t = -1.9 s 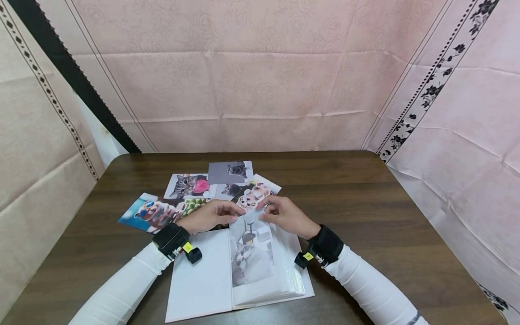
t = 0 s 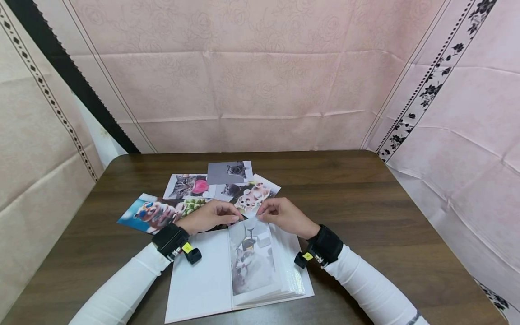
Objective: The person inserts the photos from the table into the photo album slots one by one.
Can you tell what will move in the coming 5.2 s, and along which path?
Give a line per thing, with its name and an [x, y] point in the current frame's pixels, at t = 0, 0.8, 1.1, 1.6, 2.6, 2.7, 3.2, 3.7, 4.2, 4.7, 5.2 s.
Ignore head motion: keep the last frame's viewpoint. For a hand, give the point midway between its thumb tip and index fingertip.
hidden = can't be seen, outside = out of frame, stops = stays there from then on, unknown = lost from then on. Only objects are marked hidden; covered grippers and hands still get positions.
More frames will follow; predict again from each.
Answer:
left hand: [238, 219] [239, 220] [241, 220] [235, 219] [217, 215] [215, 214] [211, 219] [213, 225] [223, 214] [231, 202] [230, 203]

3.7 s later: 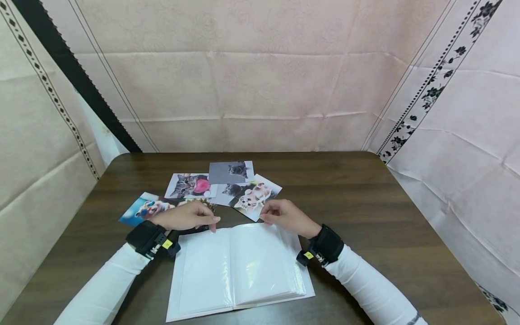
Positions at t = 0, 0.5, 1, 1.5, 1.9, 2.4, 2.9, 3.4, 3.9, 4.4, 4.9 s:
white kitten photo with pink paws: [255, 197] [255, 197] [255, 197] [255, 197] [255, 197] [255, 197] [256, 195] [257, 195] [262, 194] [255, 189] [244, 186]
left hand: [215, 225] [225, 214] [233, 202] [232, 202] [232, 205] [232, 206] [231, 204] [238, 200] [241, 198] [232, 180] [219, 178]
right hand: [259, 218] [261, 217] [262, 215] [262, 215] [262, 216] [262, 215] [260, 221] [260, 222] [261, 214] [263, 212] [267, 207]

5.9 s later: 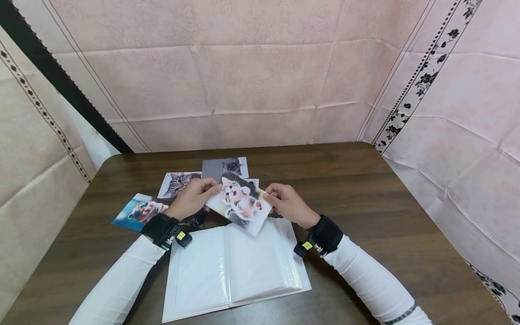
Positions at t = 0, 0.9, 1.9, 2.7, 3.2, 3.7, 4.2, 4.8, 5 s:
white kitten photo with pink paws: [240, 203] [233, 198] [220, 216] [218, 211] [215, 204] [210, 198] [212, 198] [218, 194] [218, 193]
left hand: [219, 191] [212, 178] [210, 190] [196, 190] [197, 221] [202, 224] [201, 226] [193, 237] [192, 237]
right hand: [261, 198] [254, 208] [239, 197] [232, 190] [231, 186] [227, 180] [229, 179] [232, 176] [233, 176]

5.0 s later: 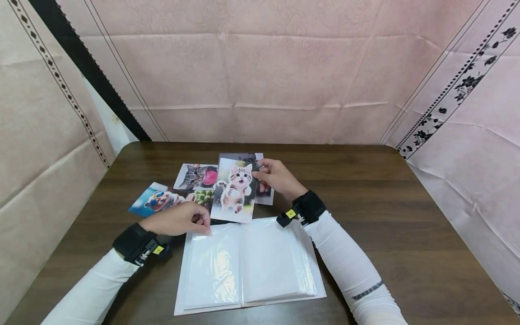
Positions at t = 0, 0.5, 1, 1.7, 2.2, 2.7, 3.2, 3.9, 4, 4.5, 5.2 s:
white kitten photo with pink paws: [236, 190] [232, 185] [227, 185] [228, 186] [229, 187] [231, 188] [231, 190] stops
left hand: [207, 232] [207, 225] [209, 222] [208, 219] [206, 217] [206, 217] [206, 215] [203, 214] [203, 214] [202, 213] [203, 203]
right hand: [251, 173] [251, 172] [248, 176] [248, 178] [249, 177] [251, 177] [249, 179] [247, 180] stops

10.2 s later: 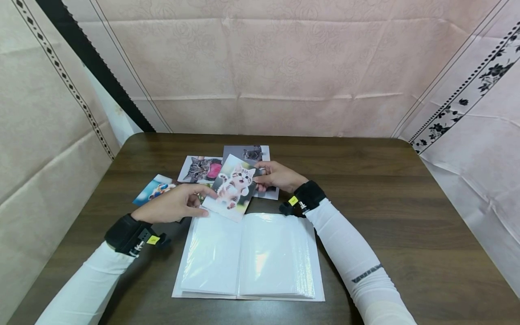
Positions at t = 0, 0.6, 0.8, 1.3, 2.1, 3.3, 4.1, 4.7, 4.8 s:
white kitten photo with pink paws: [232, 187] [230, 188] [229, 188] [227, 191] [224, 196] [222, 201] [222, 206] [221, 212] [221, 212]
left hand: [212, 205] [211, 197] [211, 191] [209, 183] [208, 182] [209, 181] [209, 183] stops
right hand: [250, 177] [246, 172] [244, 170] [243, 170] [242, 173] [240, 178] [239, 181] stops

